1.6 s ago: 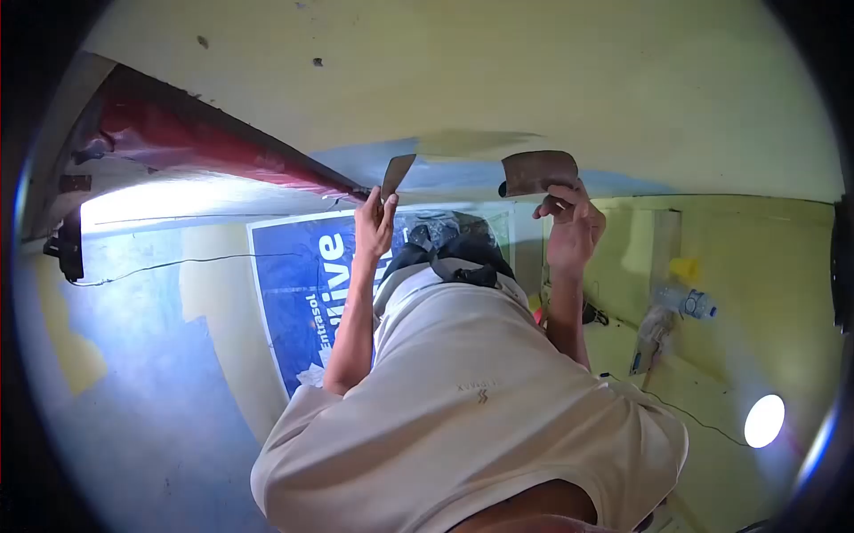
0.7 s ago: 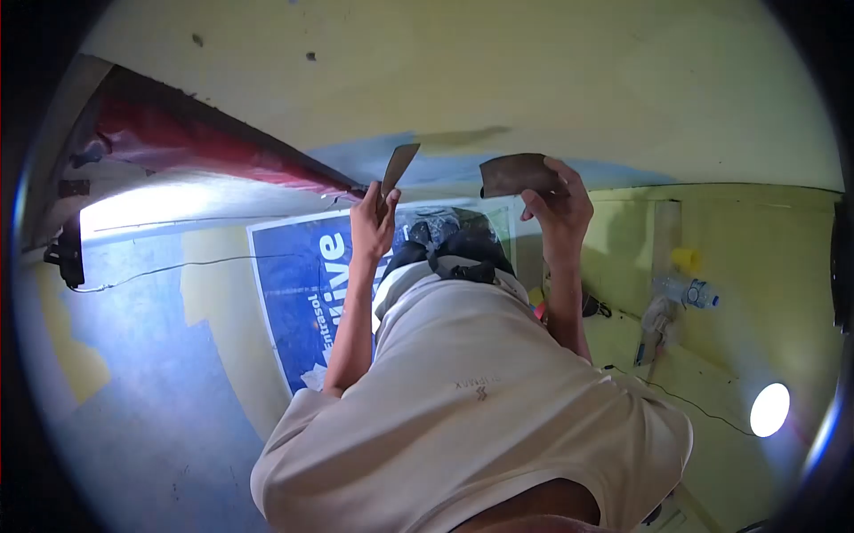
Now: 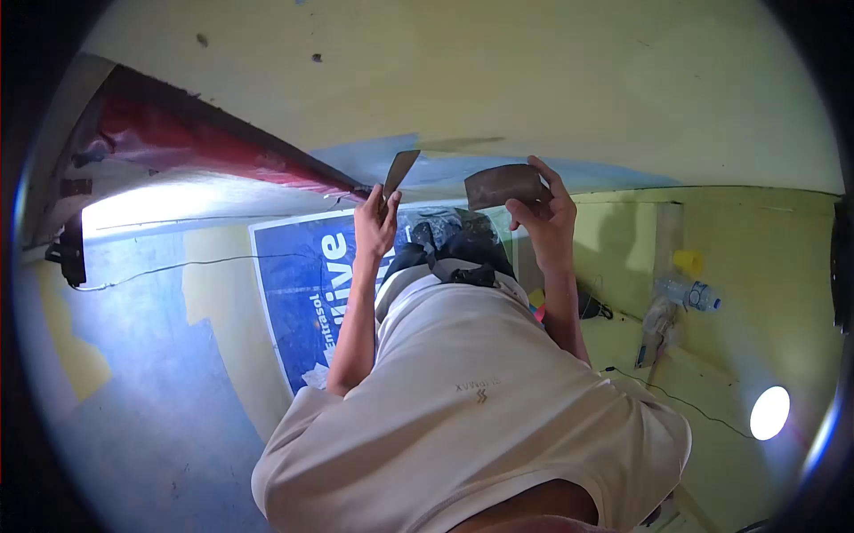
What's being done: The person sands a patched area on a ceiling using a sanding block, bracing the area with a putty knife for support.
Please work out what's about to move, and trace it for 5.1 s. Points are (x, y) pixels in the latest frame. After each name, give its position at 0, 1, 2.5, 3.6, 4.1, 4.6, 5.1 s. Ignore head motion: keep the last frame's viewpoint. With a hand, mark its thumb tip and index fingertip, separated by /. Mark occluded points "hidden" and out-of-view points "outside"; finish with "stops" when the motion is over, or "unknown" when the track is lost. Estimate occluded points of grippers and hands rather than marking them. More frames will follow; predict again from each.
dark brown sandpaper sheet: (504, 187) (521, 175) (507, 189) (496, 196) stops
right hand: (508, 201)/(530, 160) (514, 192)/(517, 181) (511, 187)/(501, 170) (501, 198)/(488, 184) (500, 199)/(487, 187) (501, 201)/(490, 185) (499, 205)/(486, 191)

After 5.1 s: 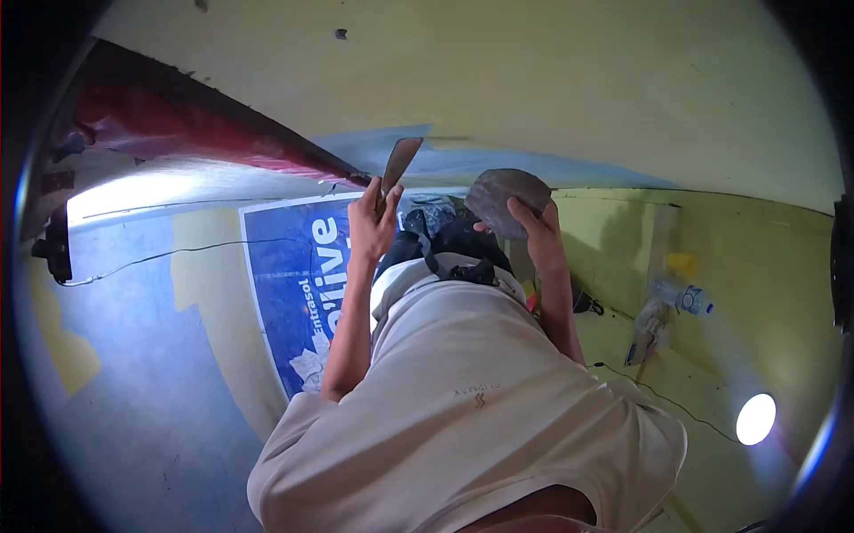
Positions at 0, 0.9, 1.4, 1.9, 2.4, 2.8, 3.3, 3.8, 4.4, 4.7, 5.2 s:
left hand: (398, 187)/(386, 197) (399, 179)/(386, 185) (391, 180)/(381, 187) (387, 183)/(379, 192) (389, 182)/(384, 193) (392, 179)/(379, 193) (385, 180)/(372, 187) (376, 186)/(363, 186) (388, 189)/(372, 189) (392, 186)/(376, 188) (400, 184)/(382, 185)
right hand: (510, 204)/(496, 188) (516, 192)/(501, 176) (520, 197)/(504, 180) (523, 199)/(509, 181) (520, 199)/(505, 181) (521, 198)/(507, 181) (522, 196)/(508, 182) (524, 192)/(509, 177) stops

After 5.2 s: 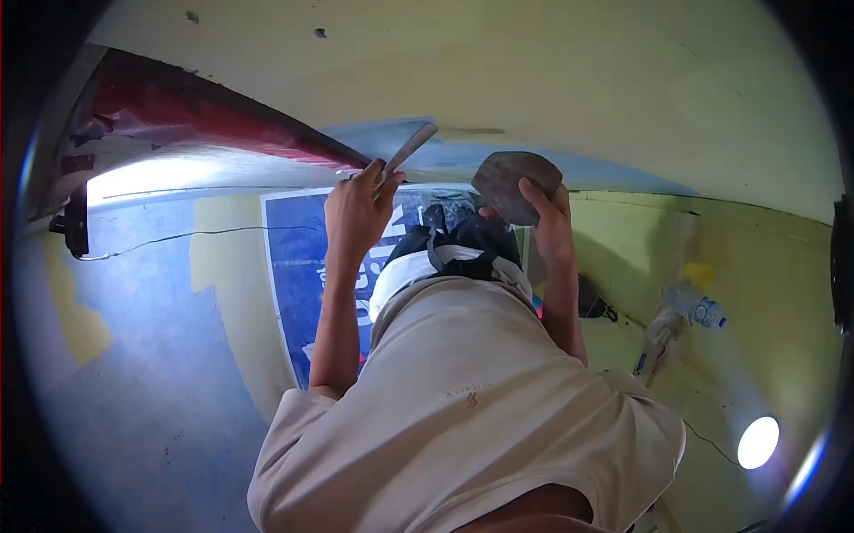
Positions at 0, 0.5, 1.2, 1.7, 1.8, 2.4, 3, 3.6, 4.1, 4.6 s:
metal putty knife with yellow handle: (402, 155) (395, 154) (389, 150) (396, 155) (387, 155) (384, 157) (413, 156) (399, 161) (406, 169) (471, 178)
dark brown sandpaper sheet: (515, 185) (516, 182) (531, 192) (522, 195) (521, 196) (521, 197) (515, 191) (523, 190) (510, 197) (470, 229)
left hand: (399, 174)/(383, 175) (390, 178)/(376, 174) (387, 176)/(371, 174) (389, 176)/(372, 179) (389, 176)/(373, 179) (384, 177)/(368, 183) (407, 179)/(391, 178) (396, 181)/(382, 187) (409, 186)/(397, 191) (465, 193)/(480, 194)
right hand: (521, 180)/(509, 165) (523, 177)/(511, 162) (539, 189)/(532, 171) (531, 191)/(519, 174) (530, 193)/(517, 177) (531, 188)/(519, 171) (521, 187)/(509, 173) (534, 186)/(522, 172) (512, 192)/(514, 179) (481, 224)/(465, 197)

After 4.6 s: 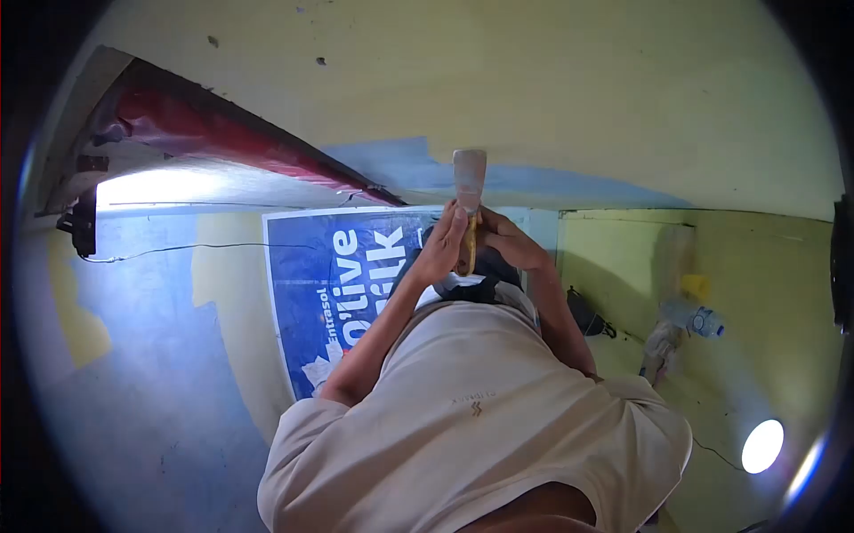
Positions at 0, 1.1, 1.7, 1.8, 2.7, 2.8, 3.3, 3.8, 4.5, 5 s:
metal putty knife with yellow handle: (468, 197) (472, 199) (445, 185) (445, 186) (443, 183) stops
dark brown sandpaper sheet: (467, 245) (401, 231) (383, 251) (383, 250) (392, 228) (393, 227) (391, 233) (392, 232) (388, 235) (385, 235)
left hand: (462, 211)/(476, 212) (414, 232)/(399, 204) (387, 248)/(381, 246) (387, 246)/(380, 243) (388, 222)/(386, 217) (390, 220)/(389, 214) (390, 226)/(388, 222) (388, 228)/(386, 222) (380, 233)/(377, 227) (380, 233)/(376, 226)
right hand: (478, 241)/(463, 215) (452, 211)/(448, 195) (442, 186)/(433, 196) (442, 186)/(434, 198) (443, 185)/(427, 210) (435, 184)/(424, 199) stops

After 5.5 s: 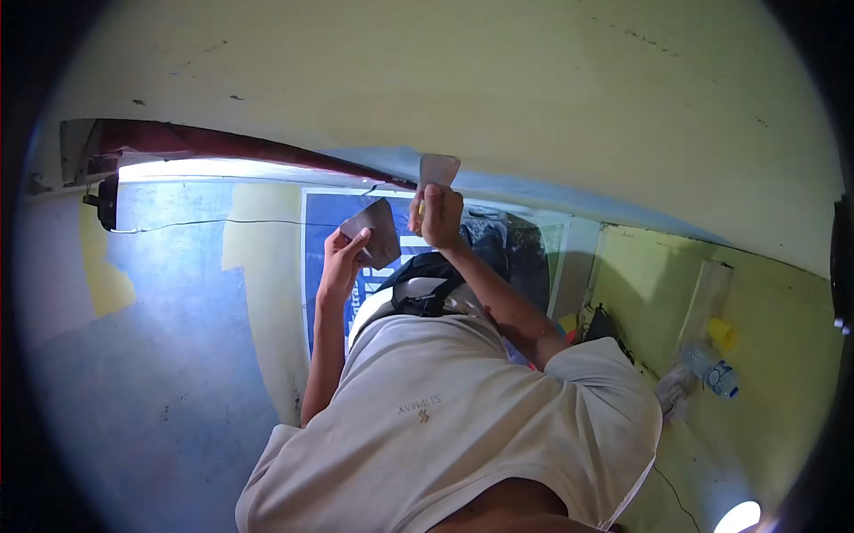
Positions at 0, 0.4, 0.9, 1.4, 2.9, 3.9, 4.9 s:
metal putty knife with yellow handle: (435, 180) (484, 200) (522, 211) (503, 206) (483, 254) (508, 243) (499, 246)
dark brown sandpaper sheet: (374, 233) (399, 214) (426, 174) (385, 168) (422, 218) (440, 216) (463, 217)
left hand: (366, 231)/(367, 226) (396, 205)/(399, 204) (410, 167)/(415, 159) (373, 161)/(379, 154) (407, 248)/(424, 226) (427, 232)/(443, 216) (429, 236)/(458, 212)
right hand: (433, 183)/(417, 208) (474, 210)/(469, 206) (507, 229)/(506, 208) (492, 226)/(499, 203) (492, 277)/(486, 252) (524, 258)/(507, 240) (516, 264)/(498, 239)

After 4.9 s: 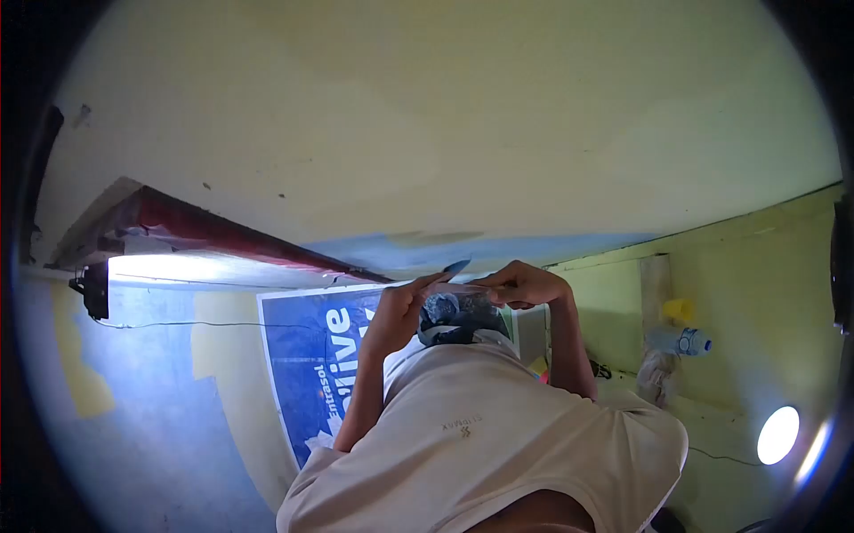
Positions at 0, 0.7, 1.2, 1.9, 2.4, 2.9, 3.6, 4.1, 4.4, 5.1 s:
metal putty knife with yellow handle: (472, 290) (464, 296) (483, 274) (445, 304) (448, 314) (446, 307) (433, 298) (433, 294) (430, 304) (432, 316)
dark brown sandpaper sheet: (444, 274) (422, 274) (387, 273) (392, 276) (403, 283) (399, 294) (356, 276) (364, 283) (385, 282) (397, 290)
left hand: (422, 294)/(440, 272) (407, 295)/(417, 273) (382, 288)/(387, 268) (389, 288)/(395, 271) (390, 299)/(400, 300) (385, 302)/(389, 299) (351, 287)/(355, 298) (354, 291)/(362, 293) (367, 297)/(374, 286) (378, 315)/(386, 300)
right hand: (489, 299)/(470, 287) (479, 305)/(467, 297) (489, 289)/(477, 275) (462, 317)/(446, 298) (466, 319)/(448, 322) (463, 314)/(446, 309) (454, 293)/(439, 307) (452, 294)/(439, 309) (442, 311)/(428, 312) (441, 323)/(429, 309)

